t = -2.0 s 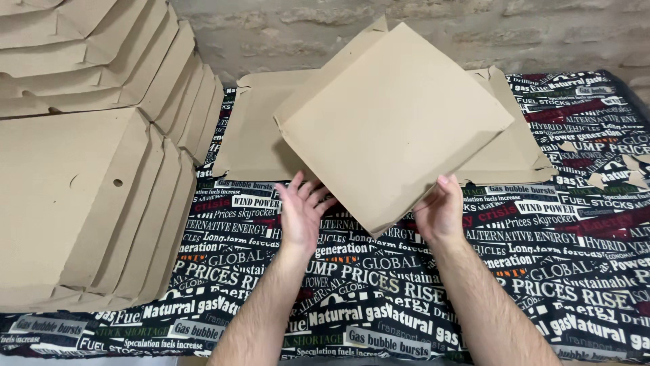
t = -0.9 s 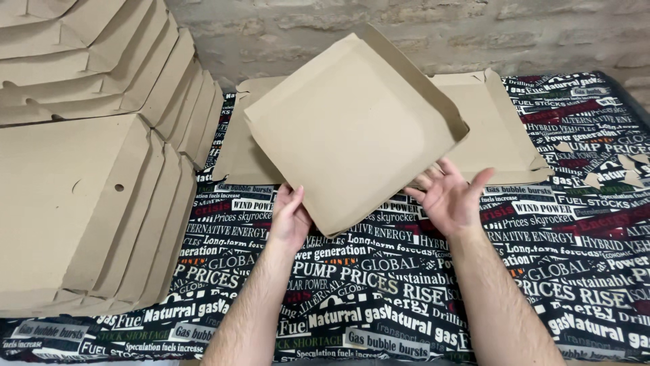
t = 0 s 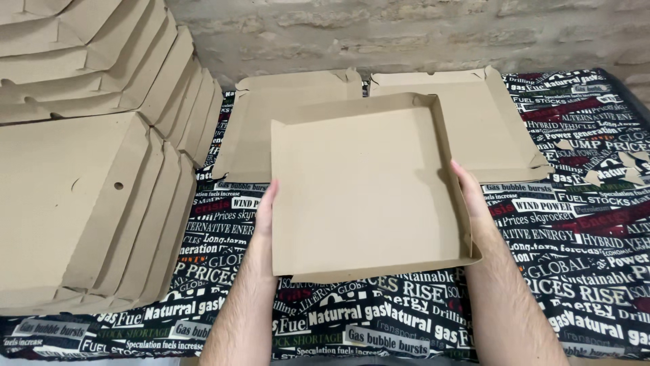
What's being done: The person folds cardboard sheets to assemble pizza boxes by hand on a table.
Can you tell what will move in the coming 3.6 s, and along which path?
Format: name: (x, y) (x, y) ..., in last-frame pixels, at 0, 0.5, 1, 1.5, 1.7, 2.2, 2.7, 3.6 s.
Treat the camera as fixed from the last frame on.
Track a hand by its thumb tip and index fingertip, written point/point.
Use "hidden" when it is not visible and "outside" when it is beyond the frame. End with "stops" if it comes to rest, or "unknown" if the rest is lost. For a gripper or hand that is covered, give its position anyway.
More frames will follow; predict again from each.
cardboard pizza box base: (368, 188) (359, 184) (334, 158) (304, 158) (301, 158) stops
notched cardboard pizza box lid: (472, 122) (472, 122) (472, 122) (472, 122) (472, 122) (472, 122) (432, 121) (435, 120)
left hand: (272, 178)/(293, 176) (290, 178)/(275, 175) (249, 172)/(246, 176) (258, 179)/(235, 173) (252, 178)/(230, 175) (312, 199)/(309, 188) (338, 214)/(337, 204) (337, 216)/(337, 210)
right hand: (444, 159)/(437, 161) (429, 169)/(429, 168) (418, 174)/(412, 161) (368, 212)/(371, 179) (366, 215)/(370, 182) (433, 188)/(442, 172) (444, 177)/(441, 168) (404, 186)/(409, 172)

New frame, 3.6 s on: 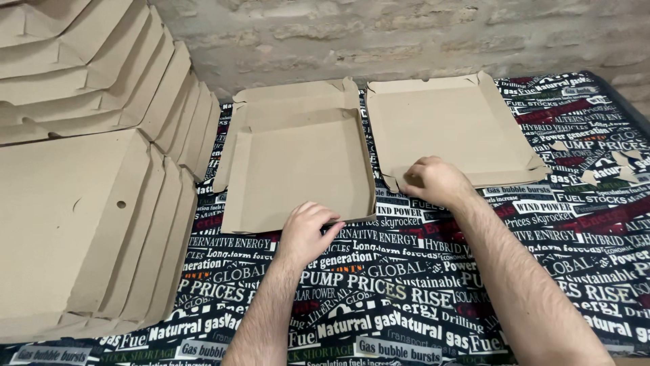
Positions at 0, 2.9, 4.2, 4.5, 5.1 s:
notched cardboard pizza box lid: (449, 130) (498, 204) (361, 162) (365, 167) (381, 160)
left hand: (339, 225)/(339, 218) (395, 252)/(398, 234) (305, 206)/(285, 194) (307, 207)/(282, 198) (325, 213)/(293, 199)

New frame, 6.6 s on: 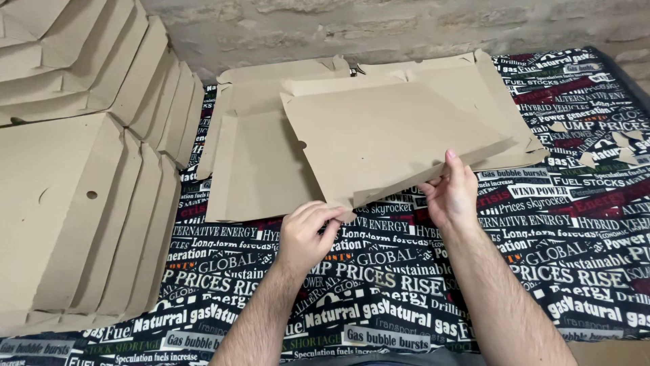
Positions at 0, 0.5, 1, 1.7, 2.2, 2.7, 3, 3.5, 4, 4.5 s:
notched cardboard pizza box lid: (391, 137) (391, 132) (384, 132) (384, 176) (353, 136) (377, 130) (407, 119) (403, 127) stops
left hand: (341, 213)/(344, 212) (345, 212)/(346, 211) (301, 198)/(307, 199) (296, 188)/(284, 185) (297, 186)/(292, 174) (323, 195)/(276, 169) (351, 213)/(348, 206) (352, 218)/(351, 217) stops
right hand: (451, 157)/(447, 158) (437, 159)/(436, 159) (461, 151)/(455, 150) (485, 131)/(446, 133) (418, 176)/(413, 157) (432, 165)/(438, 157) (440, 159)/(447, 152) (445, 156)/(449, 151) (437, 157)/(443, 152) (431, 160)/(439, 158)

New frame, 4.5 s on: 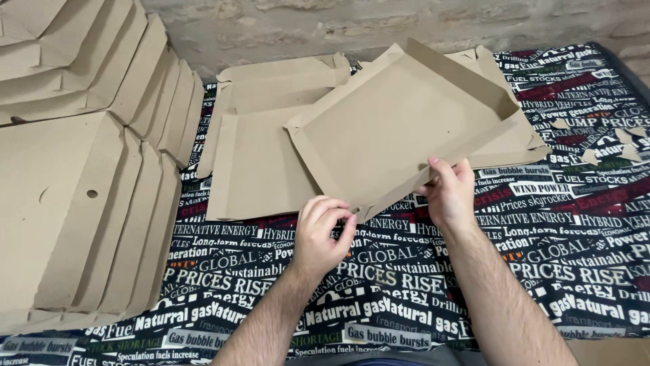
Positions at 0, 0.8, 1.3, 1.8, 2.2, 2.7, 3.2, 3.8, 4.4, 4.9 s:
notched cardboard pizza box lid: (401, 127) (403, 123) (391, 162) (369, 158) (359, 140) (399, 117) (394, 118) (396, 116) (362, 128) (379, 154)
left hand: (355, 214)/(352, 217) (327, 202)/(323, 202) (248, 168)/(284, 161) (278, 172)/(275, 174) (294, 186)/(290, 174) (362, 233)/(347, 200) (349, 213)/(344, 214) (351, 214)/(347, 210) (297, 186)/(294, 175) (294, 190)/(292, 174)
right hand: (432, 158)/(439, 156) (464, 150)/(464, 147) (504, 135)/(470, 133) (524, 148)/(437, 123) (413, 180)/(412, 167) (438, 163)/(438, 155) (431, 164)/(432, 152) (429, 166)/(430, 156) (415, 187)/(411, 157) (490, 151)/(470, 150)

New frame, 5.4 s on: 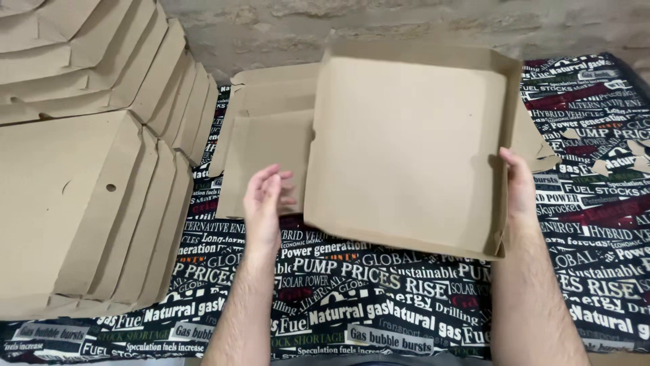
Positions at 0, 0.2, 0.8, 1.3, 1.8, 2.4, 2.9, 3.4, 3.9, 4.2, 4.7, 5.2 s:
notched cardboard pizza box lid: (411, 150) (466, 107) (484, 53) (405, 53) (293, 60) (271, 111) (295, 145) (304, 148) (307, 147) (307, 147) (307, 148) (301, 147)
left hand: (277, 177)/(278, 168) (241, 186)/(224, 177) (267, 214)/(239, 191) (268, 220)/(236, 192) (265, 217)/(234, 193) (263, 216)/(232, 193) (257, 214)/(218, 193) (258, 219)/(225, 184) (259, 219)/(236, 186) (259, 219)/(236, 186) (253, 206)/(232, 189) (230, 198)/(216, 198)
right hand: (503, 150)/(495, 154) (545, 145)/(529, 129) (508, 90)/(510, 92) (418, 72)/(427, 65) (319, 95)/(324, 67) (290, 131)/(298, 113) (296, 193)/(291, 172) (302, 209)/(288, 188) (390, 184)/(387, 171) (380, 202)/(379, 192) (379, 172)/(382, 185) (366, 179)/(365, 189)

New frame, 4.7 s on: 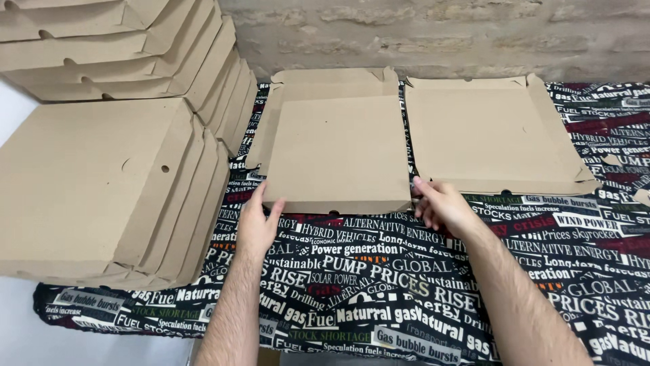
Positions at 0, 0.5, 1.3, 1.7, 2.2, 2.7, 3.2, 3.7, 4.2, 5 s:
notched cardboard pizza box lid: (340, 150) (335, 149) (242, 158) (81, 183) (78, 162) (68, 156) (66, 166) stops
flat cardboard box blank: (333, 83) (333, 83) (333, 83) (333, 83) (333, 83) (333, 83) (333, 83) (333, 83) (335, 126) (402, 143)
left hand: (285, 202)/(266, 184) (267, 191)/(250, 191) (102, 272)/(112, 260) outside outside (115, 236)/(69, 217) (305, 222)/(298, 204) (360, 179)/(359, 170) (379, 151)/(376, 152) (480, 199)/(486, 172)
right hand: (413, 181)/(413, 194) (400, 186)/(397, 196) (398, 199)/(379, 213) (395, 199)/(380, 212) (394, 202)/(381, 213) (393, 208)/(381, 217) (385, 217)/(377, 221) (380, 224)/(375, 225) (379, 209)/(376, 203) (436, 172)/(439, 167)

